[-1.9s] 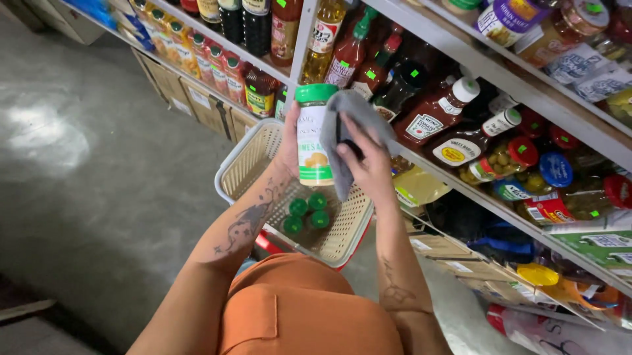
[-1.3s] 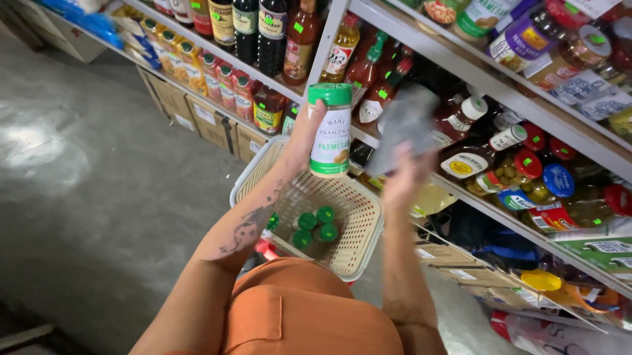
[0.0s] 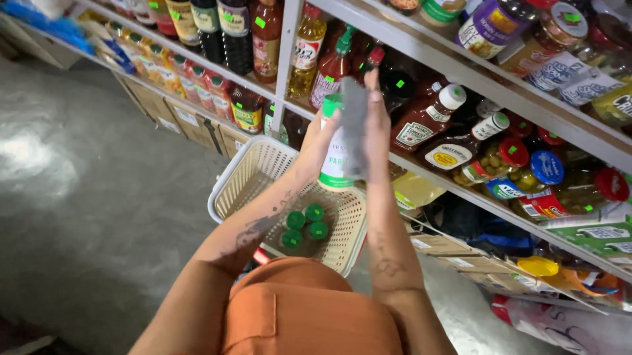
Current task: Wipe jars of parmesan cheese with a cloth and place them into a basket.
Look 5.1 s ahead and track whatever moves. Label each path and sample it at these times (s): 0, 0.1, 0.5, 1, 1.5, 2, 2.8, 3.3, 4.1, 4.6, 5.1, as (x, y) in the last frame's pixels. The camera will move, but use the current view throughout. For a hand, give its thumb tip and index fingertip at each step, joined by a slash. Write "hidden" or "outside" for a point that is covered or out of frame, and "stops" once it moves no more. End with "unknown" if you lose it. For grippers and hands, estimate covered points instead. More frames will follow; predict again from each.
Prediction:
parmesan jar with green lid: (336, 143) (342, 135) (342, 135) (330, 131) (335, 136) (340, 140) (358, 139) (353, 124) (348, 105) (349, 127) (347, 111)
gray cloth: (354, 128) (374, 137) (390, 143) (358, 156) (325, 128) (385, 148) (398, 136) (365, 155) (377, 132) (379, 115) (368, 141)
left hand: (328, 108)/(344, 101) (328, 104)/(346, 105) (326, 98)/(352, 109) (302, 100)/(343, 110) (328, 119)/(336, 100) (328, 113)/(349, 112) (365, 171)/(359, 118) (366, 128)/(354, 100) (342, 90)/(342, 73) (346, 106)/(348, 86) (334, 90)/(349, 80)
right hand: (361, 106)/(371, 77) (347, 129)/(356, 99) (410, 139)/(408, 118) (371, 150)/(366, 139) (321, 133)/(336, 100) (374, 160)/(374, 118) (398, 138)/(404, 128) (352, 141)/(371, 122) (384, 129)/(404, 116) (384, 104)/(379, 85) (380, 120)/(358, 110)

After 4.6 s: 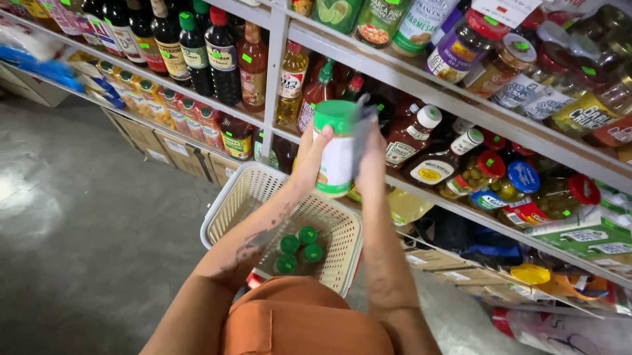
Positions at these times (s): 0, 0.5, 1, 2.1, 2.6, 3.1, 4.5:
parmesan jar with green lid: (335, 148) (332, 134) (337, 143) (329, 121) (333, 155) (342, 152) (344, 135)
gray cloth: (362, 136) (354, 161) (365, 126) (365, 132) (349, 141) (367, 139) (399, 147)
left hand: (331, 130)/(332, 111) (319, 115)/(332, 106) (323, 120)/(339, 115) (314, 105)/(343, 108) (327, 130)/(345, 126) (346, 156)/(339, 123) (346, 151)/(337, 111)
right hand: (366, 126)/(361, 110) (364, 141)/(343, 133) (370, 121)/(375, 108) (358, 145)/(378, 127) (333, 150)/(341, 124) (381, 115)/(364, 112) (410, 143)/(401, 135)

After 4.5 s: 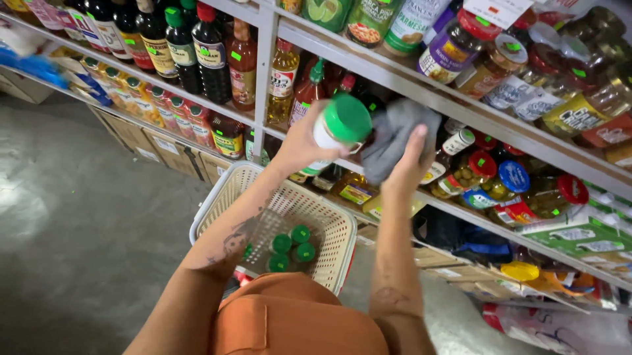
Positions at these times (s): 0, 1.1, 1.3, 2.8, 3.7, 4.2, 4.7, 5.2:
parmesan jar with green lid: (338, 128) (320, 129) (333, 150) (462, 48) (439, 3) (439, 5) (439, 6) outside
gray cloth: (393, 140) (348, 141) (360, 128) (413, 129) (416, 85) (412, 86) (410, 86) (416, 80)
left hand: (339, 144)/(330, 103) (298, 107)/(332, 113) (327, 118)/(342, 119) (429, 91)/outside (419, 45)/(403, 9) (413, 38)/(397, 24) (413, 41)/(394, 38) (411, 43)/(404, 25)
right hand: (405, 135)/(396, 128) (358, 126)/(353, 111) (351, 108)/(362, 83) (403, 88)/(440, 61) (411, 53)/(454, 35) (412, 56)/(442, 51) (414, 59)/(434, 45) (413, 59)/(442, 33)

